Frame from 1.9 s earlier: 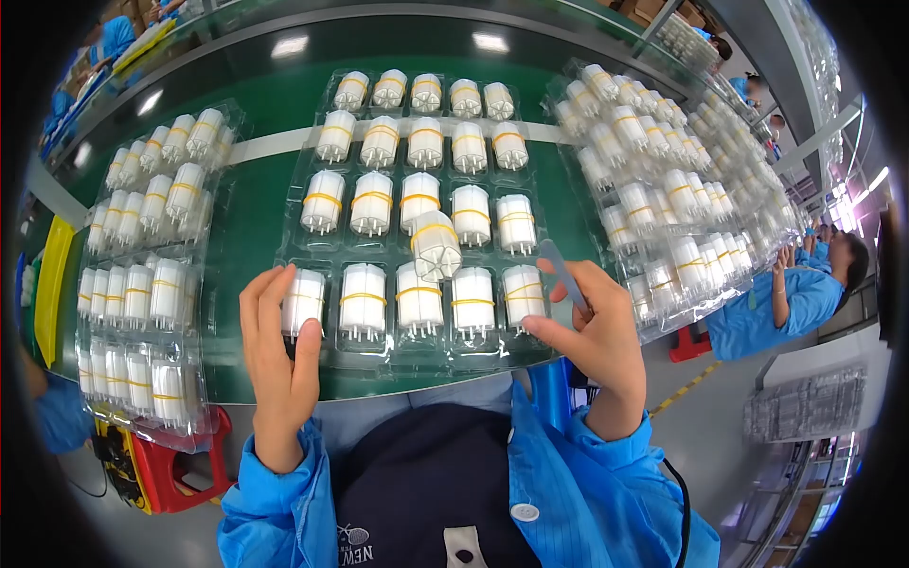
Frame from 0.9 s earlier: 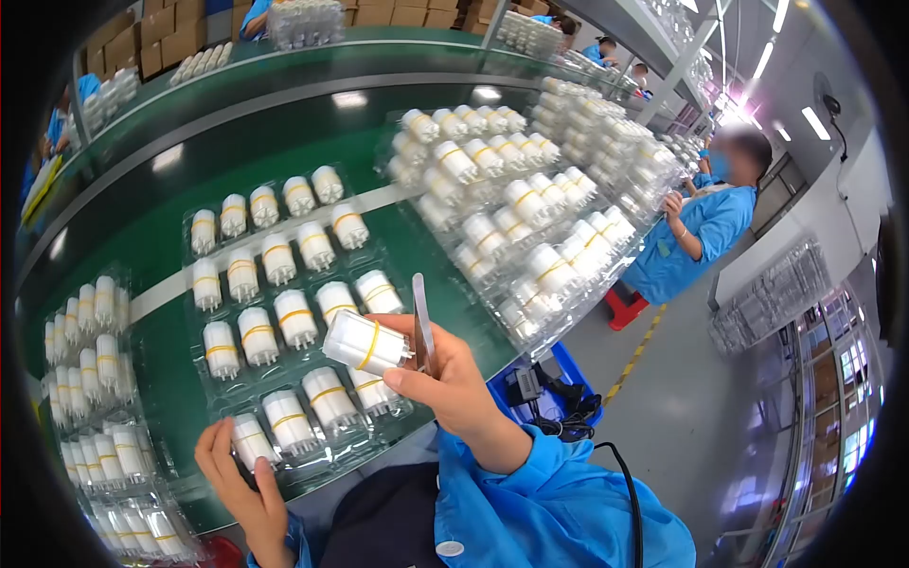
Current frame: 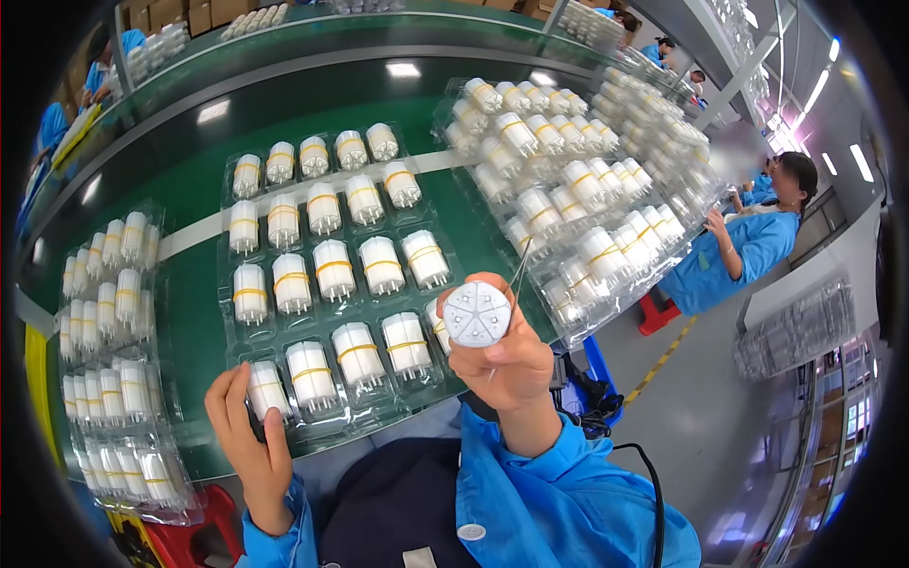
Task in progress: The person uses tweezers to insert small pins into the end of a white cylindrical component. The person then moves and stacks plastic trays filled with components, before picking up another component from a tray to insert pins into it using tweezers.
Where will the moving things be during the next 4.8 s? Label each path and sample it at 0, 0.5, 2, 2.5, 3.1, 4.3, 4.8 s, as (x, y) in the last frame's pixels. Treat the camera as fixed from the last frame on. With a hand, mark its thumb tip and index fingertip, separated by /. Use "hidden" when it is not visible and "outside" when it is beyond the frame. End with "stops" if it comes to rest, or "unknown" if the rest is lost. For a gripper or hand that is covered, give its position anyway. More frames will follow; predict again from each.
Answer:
metal tweezers with white tips: (518, 278) (507, 195) (475, 205) (467, 216) (547, 256) (371, 400) (370, 400)
white cylindrical component with yellow band: (477, 315) (473, 214) (443, 195) (434, 197) stops
white cylindrical component with yellow band: (266, 390) (266, 390) (266, 390) (266, 390) (238, 411) (319, 415) (320, 415)
left hand: (268, 411)/(245, 369) (273, 416)/(244, 368) (285, 409)/(239, 370) (275, 406)/(232, 367) (266, 435)/(209, 392) (331, 431)/(292, 380) (335, 435)/(292, 379)
right hand: (490, 352)/(471, 269) (468, 226)/(496, 212) (457, 220)/(473, 194) (450, 231)/(448, 221) (563, 247)/(522, 233) (345, 421)/(329, 394) (346, 419)/(332, 399)

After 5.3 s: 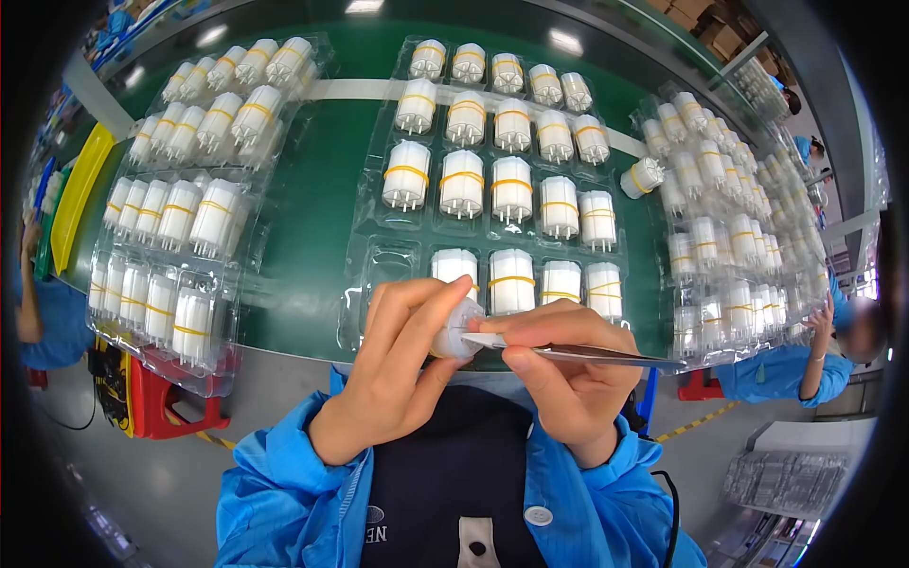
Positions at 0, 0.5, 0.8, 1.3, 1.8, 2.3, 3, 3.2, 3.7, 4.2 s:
metal tweezers with white tips: (568, 352) (576, 334) (576, 328) (568, 322) (572, 347) (567, 341) (578, 343) (576, 347) (564, 335) (566, 340)
white cylindrical component with yellow band: (456, 328) (455, 328) (452, 326) (450, 324) (453, 344) (454, 350) (456, 355) (444, 330) (447, 323) (450, 324)
left hand: (454, 357)/(464, 278) (461, 362)/(463, 277) (459, 359)/(462, 276) (449, 353)/(460, 276) (460, 377)/(466, 288) (463, 389)/(474, 299) (458, 380)/(468, 299) (456, 349)/(444, 285) (450, 345)/(450, 275) (452, 347)/(455, 273)
right hand: (512, 351)/(514, 330) (527, 350)/(529, 321) (529, 344)/(527, 319) (516, 341)/(514, 320) (533, 368)/(542, 336) (522, 358)/(524, 335) (515, 354)/(513, 336) (540, 365)/(548, 330) (507, 341)/(511, 313) (509, 342)/(508, 319)

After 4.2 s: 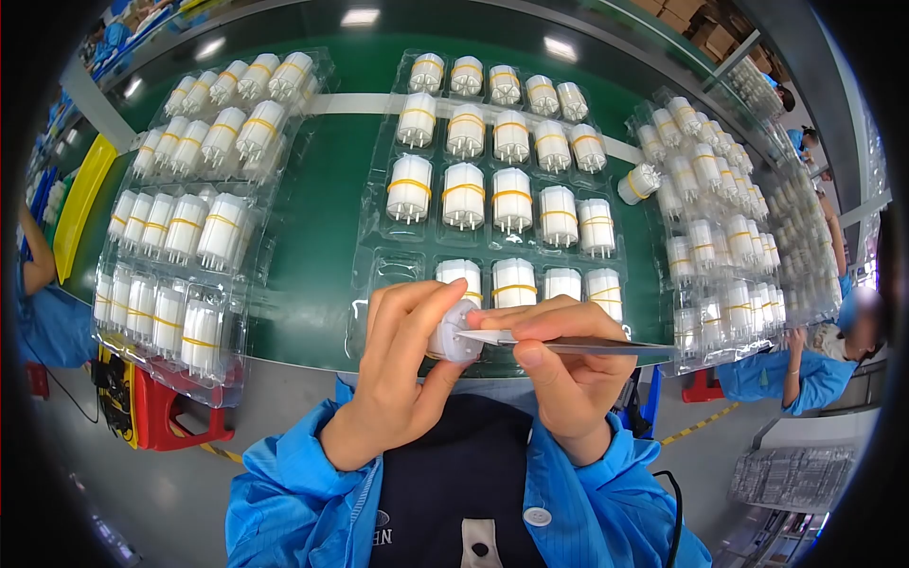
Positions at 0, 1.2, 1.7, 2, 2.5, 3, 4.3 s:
white cylindrical component with yellow band: (456, 332) hidden (453, 346) (449, 346) (449, 351) (452, 349) (443, 337)
right hand: (514, 348)/(513, 326) (511, 357)/(519, 332) (511, 346)/(511, 327) (523, 352)/(531, 325) (514, 363)/(518, 338) (529, 341)/(529, 315) (524, 333)/(523, 309)

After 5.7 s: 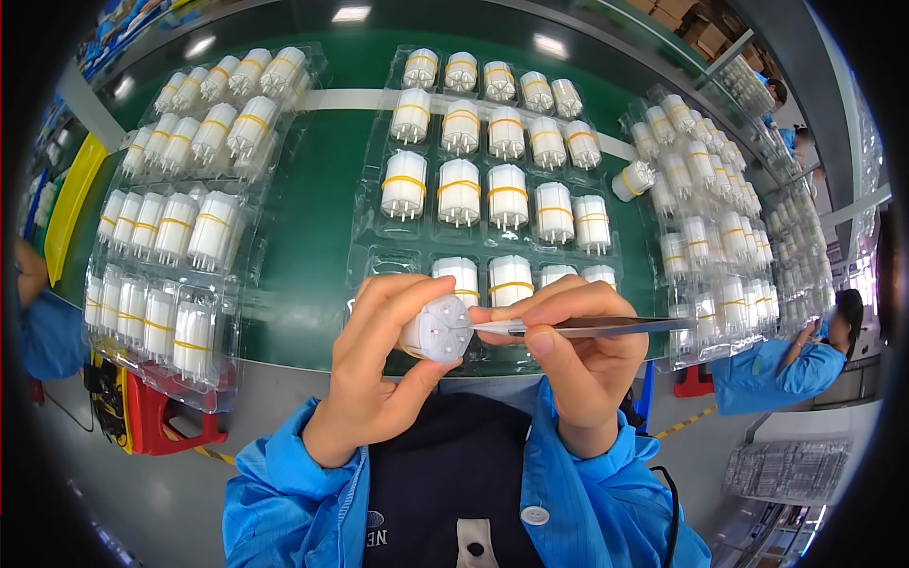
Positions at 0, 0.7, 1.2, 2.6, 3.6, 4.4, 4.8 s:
metal tweezers with white tips: (579, 327) (577, 310) (576, 334) (557, 338) (561, 322) stops
left hand: (450, 359)/(444, 283) (444, 350)/(446, 286) (452, 335)/(434, 275) (439, 324)/(441, 279) (436, 322)/(434, 277) (437, 323)/(432, 276) (444, 329)/(436, 281)
right hand: (527, 332)/(522, 315) (529, 312)/(523, 296) (526, 339)/(528, 307) (492, 329)/(495, 311) (512, 326)/(512, 304) (505, 332)/(504, 310) (518, 332)/(512, 314)

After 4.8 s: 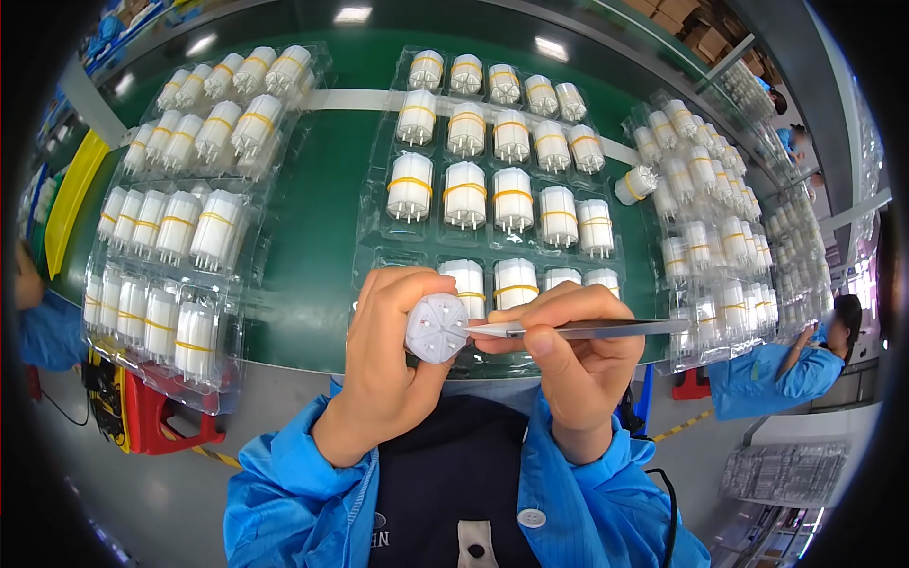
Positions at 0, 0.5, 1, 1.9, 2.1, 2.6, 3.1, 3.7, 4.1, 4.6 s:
metal tweezers with white tips: (574, 329) (553, 344) (601, 343) (598, 328) (589, 327) (603, 336) (596, 341) (638, 351) (709, 282) (697, 283)
white cylindrical component with yellow band: (436, 328) (428, 318) (438, 327) (445, 332) (443, 333) (444, 333) (446, 337) (439, 343) (348, 224) hidden
left hand: (451, 331)/(445, 283) (446, 335)/(439, 277) (475, 353)/(450, 280) (494, 368)/(462, 280) (495, 367)/(461, 282) (486, 365)/(467, 285) (476, 360)/(470, 287) (488, 369)/(474, 297) (400, 229)/(379, 197) (468, 290)/(451, 241)
right hand: (529, 335)/(522, 317) (485, 340)/(487, 322) (567, 375)/(589, 305) (582, 343)/(583, 297) (572, 342)/(570, 297) (560, 347)/(564, 322) (534, 346)/(541, 326) (620, 365)/(626, 326) (707, 267)/(698, 255) (692, 272)/(689, 258)

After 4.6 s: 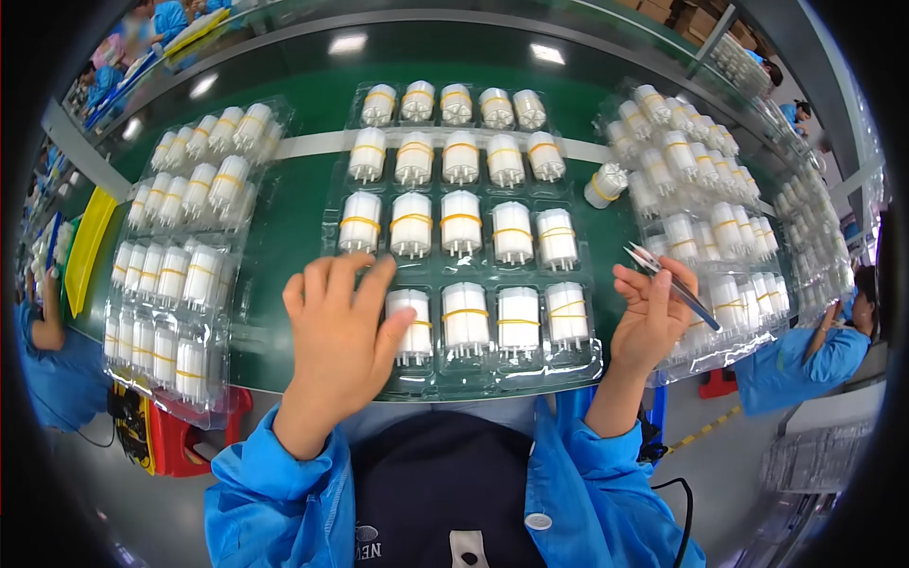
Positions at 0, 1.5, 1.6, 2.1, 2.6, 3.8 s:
metal tweezers with white tips: (673, 285) (596, 186) (676, 178) (733, 205) (595, 320) (465, 380)
white cylindrical component with yellow band: (605, 186) (609, 187) (673, 173) (720, 220) hidden hidden
white cylindrical component with yellow band: (409, 322) (341, 342) (339, 345) (339, 354) (377, 364) (389, 361)
left hand: (409, 318)/(386, 273) (367, 365)/(333, 299) (365, 365)/(331, 302) (370, 373)/(332, 312) (395, 380)/(364, 314) (384, 371)/(374, 312)
right hand: (666, 274)/(662, 258) (603, 210)/(615, 176) (666, 187)/(692, 160) (709, 230)/(739, 229) (647, 291)/(560, 307) (409, 384)/(404, 361)

